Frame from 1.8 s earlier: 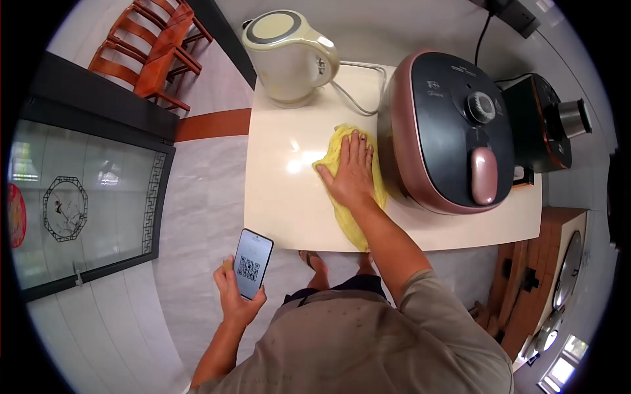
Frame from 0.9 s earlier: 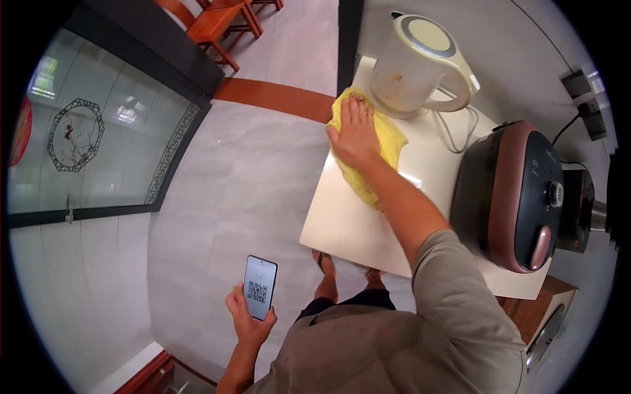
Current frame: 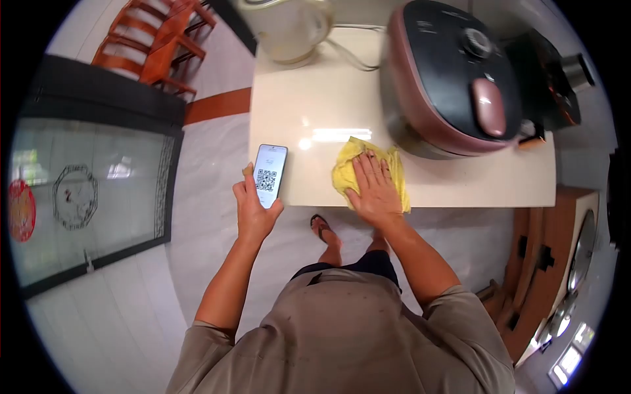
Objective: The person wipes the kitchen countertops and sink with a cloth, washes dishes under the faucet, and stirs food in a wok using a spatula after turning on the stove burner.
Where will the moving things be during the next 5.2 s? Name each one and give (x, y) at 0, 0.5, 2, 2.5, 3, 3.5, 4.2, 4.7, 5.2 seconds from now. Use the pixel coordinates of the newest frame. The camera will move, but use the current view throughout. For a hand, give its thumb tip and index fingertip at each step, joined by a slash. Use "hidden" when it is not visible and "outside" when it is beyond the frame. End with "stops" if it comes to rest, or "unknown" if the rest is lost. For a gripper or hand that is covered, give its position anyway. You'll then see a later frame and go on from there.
yellow cloth: (369, 175) (443, 183) (485, 145) (491, 154) (497, 156) (503, 163) (499, 171) (488, 175) (514, 177)
smartphone: (268, 175) (294, 169) (308, 173) stops
left hand: (273, 203)/(245, 169) (301, 196)/(281, 164) (461, 210)/(469, 186) (460, 213)/(467, 188) (459, 216)/(468, 191) (461, 219)/(472, 189) (477, 202)/(480, 177) (493, 179)/(495, 149) (518, 180)/(520, 150)
right hand: (348, 190)/(358, 158) (425, 192)/(449, 166) (474, 120)/(482, 106) (482, 133)/(493, 122) (488, 144)/(504, 134) (499, 147)/(515, 143) (470, 177)/(492, 161) (453, 202)/(464, 181) (493, 210)/(498, 187)

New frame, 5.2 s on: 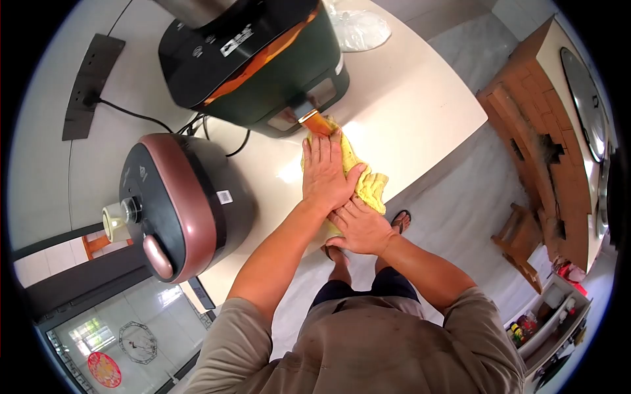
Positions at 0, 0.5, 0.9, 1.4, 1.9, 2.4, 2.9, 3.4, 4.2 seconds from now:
yellow cloth: (347, 172) (397, 135) (418, 106) (446, 109) (458, 106) (454, 104) (462, 91) (450, 130) (465, 96)
left hand: (362, 166)/(334, 130) (408, 116)/(376, 86) (424, 88)/(405, 59) (455, 99)/(457, 92) (446, 85)/(441, 62) (395, 143)/(391, 116) (403, 143)/(396, 117) stops
right hand: (328, 244)/(328, 207) (383, 204)/(379, 165) (390, 162)/(392, 119) (415, 147)/(421, 113) (449, 132)/(459, 111) (438, 85)/(459, 73) (467, 75)/(473, 85) (450, 123)/(456, 116) (472, 84)/(476, 92)

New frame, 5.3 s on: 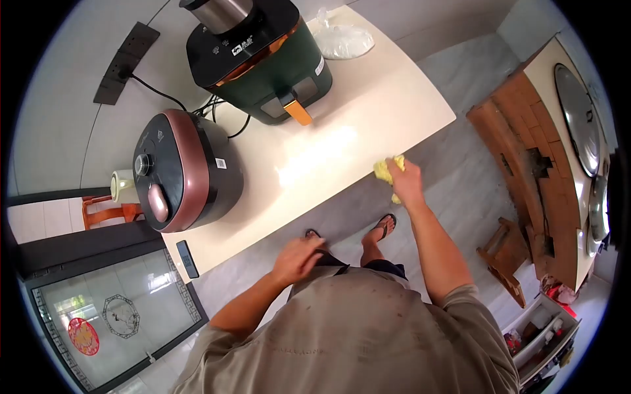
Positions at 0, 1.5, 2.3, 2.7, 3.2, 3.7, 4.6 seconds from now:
yellow cloth: (388, 172) (430, 376) outside outside outside outside outside
left hand: (318, 259)/(320, 240) (425, 241)/(428, 230) (484, 354)/(490, 347) outside outside outside outside
right hand: (388, 160)/(390, 169) (439, 376)/(431, 373) outside outside outside outside outside

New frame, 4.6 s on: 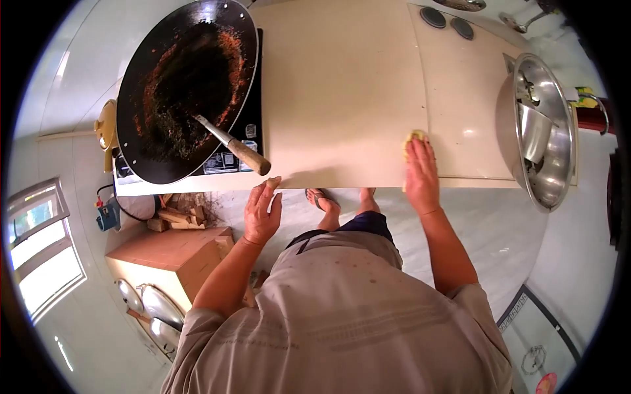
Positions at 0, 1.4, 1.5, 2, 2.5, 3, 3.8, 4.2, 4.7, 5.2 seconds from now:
yellow cloth: (413, 146) (338, 57) (277, 66) (404, 43) (372, 26) (338, 12) (376, 3) (425, 41) (463, 55) (482, 62)
left hand: (277, 196)/(279, 178) (303, 161)/(293, 134) (303, 161)/(292, 135) (302, 160)/(293, 135) (301, 157)/(292, 135) (302, 158)/(294, 135) (301, 158)/(293, 139) (302, 159)/(296, 137) stops
right hand: (413, 162)/(410, 142) (347, 66)/(340, 47) (284, 75)/(276, 56) (412, 51)/(408, 34) (262, 11)/(258, 1) (348, 27)/(337, 9) (375, 15)/(376, 6) (427, 53)/(429, 43) (468, 63)/(467, 51) (486, 66)/(489, 58)

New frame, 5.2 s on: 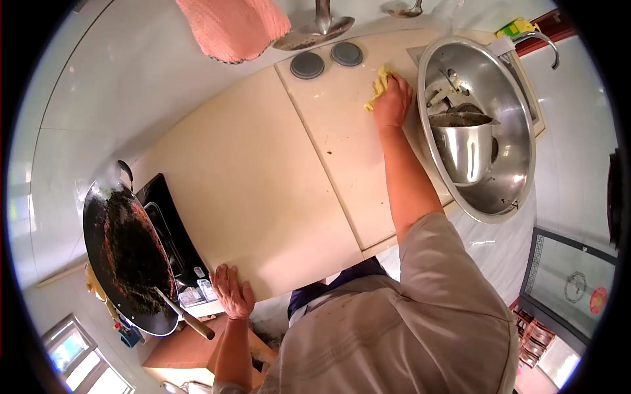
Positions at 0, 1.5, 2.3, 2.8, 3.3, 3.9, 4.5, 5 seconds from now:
yellow cloth: (382, 86) (354, 179) (350, 210) (349, 236) (313, 260) (322, 248) (366, 223) (402, 220)
left hand: (245, 283)/(232, 268) (243, 284)/(232, 269) (242, 284)/(233, 271) (244, 286)/(233, 277) (266, 325)/(254, 320) (287, 328)/(276, 321) (323, 284)/(321, 275) (477, 173)/(468, 182)
right hand: (388, 88)/(387, 76) (363, 174)/(352, 166) (364, 205)/(351, 200) (365, 232)/(350, 233) (324, 253)/(311, 254) (327, 261)/(318, 257) (368, 235)/(363, 233) (369, 258)/(370, 233)

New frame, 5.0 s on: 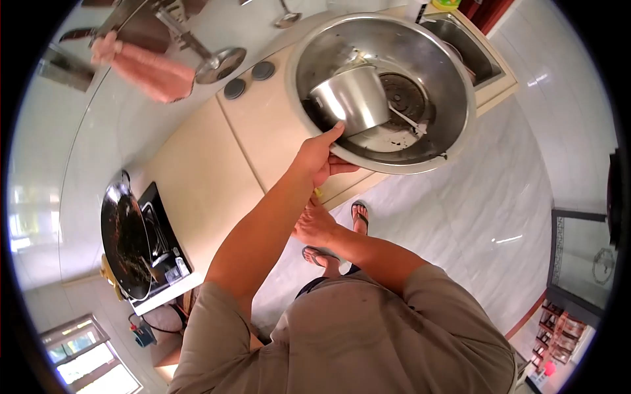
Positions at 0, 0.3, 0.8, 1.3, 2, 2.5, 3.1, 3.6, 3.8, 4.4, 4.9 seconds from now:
yellow cloth: (315, 194) (311, 196) (391, 149) (388, 106) (377, 91) (323, 124) (269, 117) (304, 111) (304, 72) (330, 49) (303, 169)
large steel basin with dishes: (381, 94) (380, 96) (305, 147) (265, 265) (243, 276) (232, 266) (238, 251) (232, 244) (231, 243) (240, 240) (241, 244)
left hand: (342, 123)/(351, 139) (328, 145)/(327, 149) (260, 295)/(257, 278) (320, 365)/(322, 372) (317, 355)/(312, 355) (294, 353)/(289, 349) (293, 341)/(287, 330) (285, 332)/(284, 323) (286, 333)/(284, 323) (295, 332)/(290, 322) (302, 340)/(298, 336)
right hand: (283, 230)/(283, 207) (293, 228)/(287, 210) (378, 178)/(374, 173) (395, 118)/(390, 111) (384, 96)/(375, 86) (333, 135)/(319, 127) (280, 121)/(272, 112) (312, 122)/(303, 116) (313, 79)/(307, 75) (332, 55)/(331, 52) (313, 195)/(304, 193)

